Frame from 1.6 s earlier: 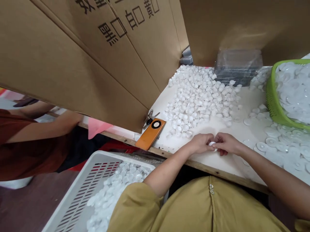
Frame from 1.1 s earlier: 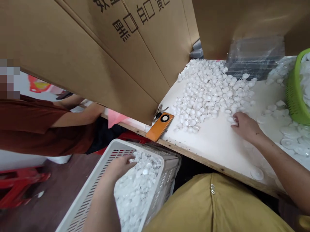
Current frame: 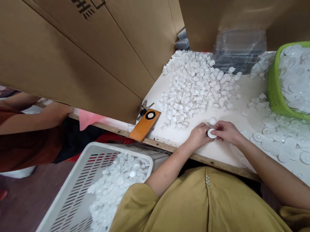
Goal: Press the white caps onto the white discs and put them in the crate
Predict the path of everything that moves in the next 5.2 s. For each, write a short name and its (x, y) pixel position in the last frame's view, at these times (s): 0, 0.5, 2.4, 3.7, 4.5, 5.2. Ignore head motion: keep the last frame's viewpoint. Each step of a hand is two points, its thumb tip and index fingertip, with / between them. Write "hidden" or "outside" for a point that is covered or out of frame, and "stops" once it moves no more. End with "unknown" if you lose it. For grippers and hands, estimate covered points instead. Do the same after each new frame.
white cap: (213, 121) (213, 121) (213, 121) (206, 134) hidden hidden
white disc: hidden hidden (267, 119) (216, 130) (204, 135) (205, 136)
left hand: (214, 139)/(212, 134) (214, 139)/(212, 133) (121, 160)/(120, 159) (208, 138)/(207, 132) (206, 142)/(205, 137) (205, 141)/(204, 134)
right hand: (210, 133)/(214, 132) (213, 136)/(213, 133) (264, 118)/(268, 120) (214, 129)/(218, 129) (203, 135)/(207, 133) (201, 137)/(206, 133)

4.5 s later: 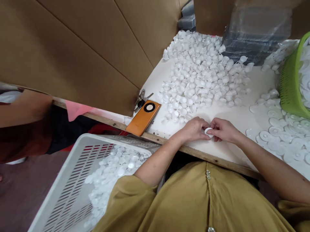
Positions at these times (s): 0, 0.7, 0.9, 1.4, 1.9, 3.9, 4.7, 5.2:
white disc: hidden hidden hidden (270, 121) (241, 128) hidden hidden hidden
white disc: hidden hidden hidden hidden hidden (251, 132) (235, 131) (223, 127)
left hand: (211, 139)/(209, 133) (209, 138)/(208, 130) (205, 140)/(205, 135) (140, 146)/(139, 141) (205, 133)/(207, 125) (129, 166)/(129, 161) (208, 128)/(209, 124) (210, 136)/(212, 130)
right hand: (207, 132)/(212, 129) (205, 133)/(211, 130) (211, 132)/(215, 129) (266, 123)/(271, 123) (239, 127)/(242, 127) (250, 133)/(253, 132) (235, 130)/(236, 130) (222, 127)/(225, 127)

